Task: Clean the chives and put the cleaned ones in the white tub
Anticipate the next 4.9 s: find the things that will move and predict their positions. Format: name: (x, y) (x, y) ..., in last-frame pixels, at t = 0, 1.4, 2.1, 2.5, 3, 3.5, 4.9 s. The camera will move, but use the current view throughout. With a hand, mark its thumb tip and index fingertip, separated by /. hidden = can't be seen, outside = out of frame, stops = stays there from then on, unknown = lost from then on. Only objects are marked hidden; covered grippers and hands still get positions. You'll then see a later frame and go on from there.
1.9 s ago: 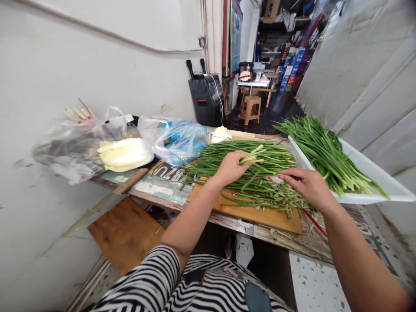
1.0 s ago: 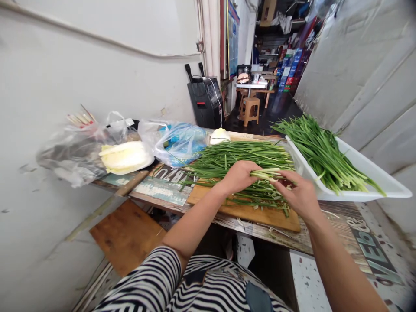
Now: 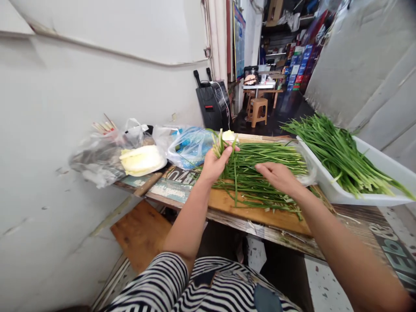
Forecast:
small bunch of chives: (220, 156) (218, 155) (222, 157) (214, 148) (200, 144) (252, 190) (217, 153)
left hand: (232, 146)/(235, 148) (226, 141)/(223, 142) (226, 137)/(233, 137) (207, 123)/(209, 133) (214, 130)/(216, 134) (260, 190)/(260, 188) (231, 145)/(229, 152)
right hand: (256, 166)/(255, 176) (238, 156)/(236, 166) (238, 156)/(234, 167) (244, 163)/(245, 173) (282, 158)/(279, 160) (271, 191)/(271, 197) (251, 168)/(246, 170)

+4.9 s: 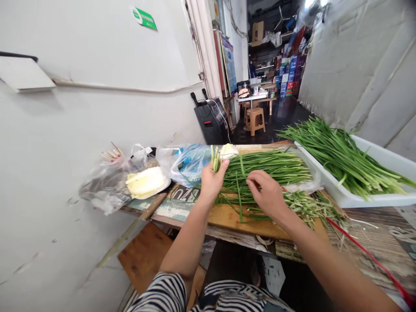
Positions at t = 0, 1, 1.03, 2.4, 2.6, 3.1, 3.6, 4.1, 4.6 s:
small bunch of chives: (216, 169) (209, 169) (201, 164) (243, 178) (232, 176) (215, 170) (223, 176) (233, 178) (215, 172)
large pile of uncleaned chives: (265, 168) (265, 168) (265, 168) (265, 168) (261, 167) (256, 169) (260, 172) (254, 176) (263, 184)
left hand: (228, 160)/(228, 166) (210, 148)/(215, 155) (203, 146)/(208, 153) (259, 175)/(261, 178) (246, 169)/(247, 176) (222, 165)/(227, 171) (231, 171)/(233, 177) (237, 176)/(242, 177) (219, 163)/(223, 158)
right hand: (250, 180)/(246, 182) (258, 178)/(253, 178) (265, 176)/(260, 177) (288, 168)/(280, 154) (267, 158)/(266, 146) (248, 158)/(257, 160) (241, 162)/(253, 163) (255, 184)/(253, 173) (308, 194)/(305, 191)

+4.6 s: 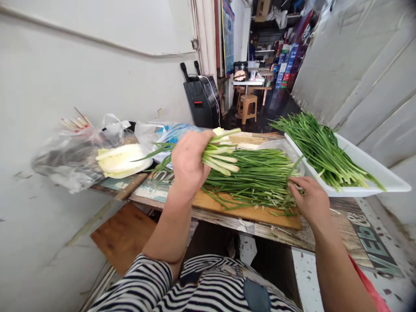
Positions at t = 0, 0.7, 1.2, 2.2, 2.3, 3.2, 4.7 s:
small bunch of chives: (205, 154) (253, 196) (257, 196) (235, 171) (242, 174) (252, 172) (261, 180)
left hand: (211, 144)/(215, 140) (256, 190)/(264, 183) (264, 191)/(268, 185) (236, 170)/(244, 161) (241, 172)/(251, 163) (254, 175)/(262, 167) (261, 183)/(269, 181)
right hand: (291, 183)/(288, 180) (279, 196)/(274, 193) (282, 199)/(270, 192) (283, 189)/(281, 192) (284, 185)/(281, 186) (280, 185)/(279, 189) (283, 185)/(280, 190)

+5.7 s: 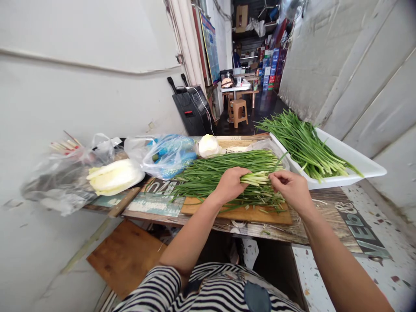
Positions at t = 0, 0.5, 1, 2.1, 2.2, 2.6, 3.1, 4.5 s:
small bunch of chives: (244, 178) (237, 172) (239, 175) (218, 161) (216, 159) (221, 162) (234, 168) (224, 161)
right hand: (271, 176)/(269, 182) (259, 166)/(260, 175) (260, 168)/(260, 175) (268, 183)/(268, 184) (267, 182)/(269, 184) (267, 178)/(266, 178) (260, 174)/(256, 166) (246, 167)/(249, 158)

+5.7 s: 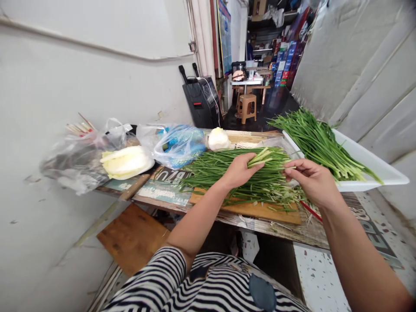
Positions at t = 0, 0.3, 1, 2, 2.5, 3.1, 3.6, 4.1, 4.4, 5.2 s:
small bunch of chives: (250, 162) (256, 165) (257, 168) (254, 168) (253, 171) (240, 158) (249, 162) (258, 168) stops
left hand: (264, 164)/(261, 166) (267, 169)/(265, 169) (269, 176)/(263, 177) (264, 172)/(260, 174) (262, 175)/(259, 178) (249, 159)/(252, 157) (256, 166)/(256, 167) (271, 174)/(267, 176) (266, 178)/(262, 178) (265, 175)/(263, 176)
right hand: (285, 169)/(285, 167) (276, 169)/(276, 166) (275, 176)/(276, 174) (273, 170)/(270, 173) (274, 176)/(274, 174) (298, 171)/(295, 177) (294, 171)/(292, 177) (278, 170)/(277, 174) (279, 177)/(278, 178) (277, 169)/(277, 171)

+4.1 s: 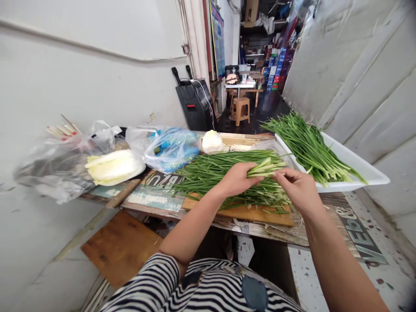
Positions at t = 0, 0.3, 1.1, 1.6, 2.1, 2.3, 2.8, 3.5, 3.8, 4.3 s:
small bunch of chives: (251, 172) (253, 175) (251, 173) (246, 166) (249, 170) (244, 165) (246, 165) (248, 170) (244, 165) (243, 162)
left hand: (264, 178)/(260, 179) (259, 181)/(256, 181) (258, 178)/(256, 179) (255, 169)/(254, 168) (259, 175)/(258, 173) (258, 170)/(256, 168) (258, 170)/(255, 168) (259, 178)/(258, 175) (256, 174)/(256, 174) (254, 170)/(253, 173)
right hand: (271, 174)/(270, 177) (272, 180)/(271, 181) (270, 172)/(269, 174) (270, 179)/(268, 179) (270, 181)/(270, 182) (274, 174)/(273, 172) (269, 175)/(267, 180) (278, 151)/(276, 159) (270, 180)/(270, 185) (278, 165)/(272, 163)

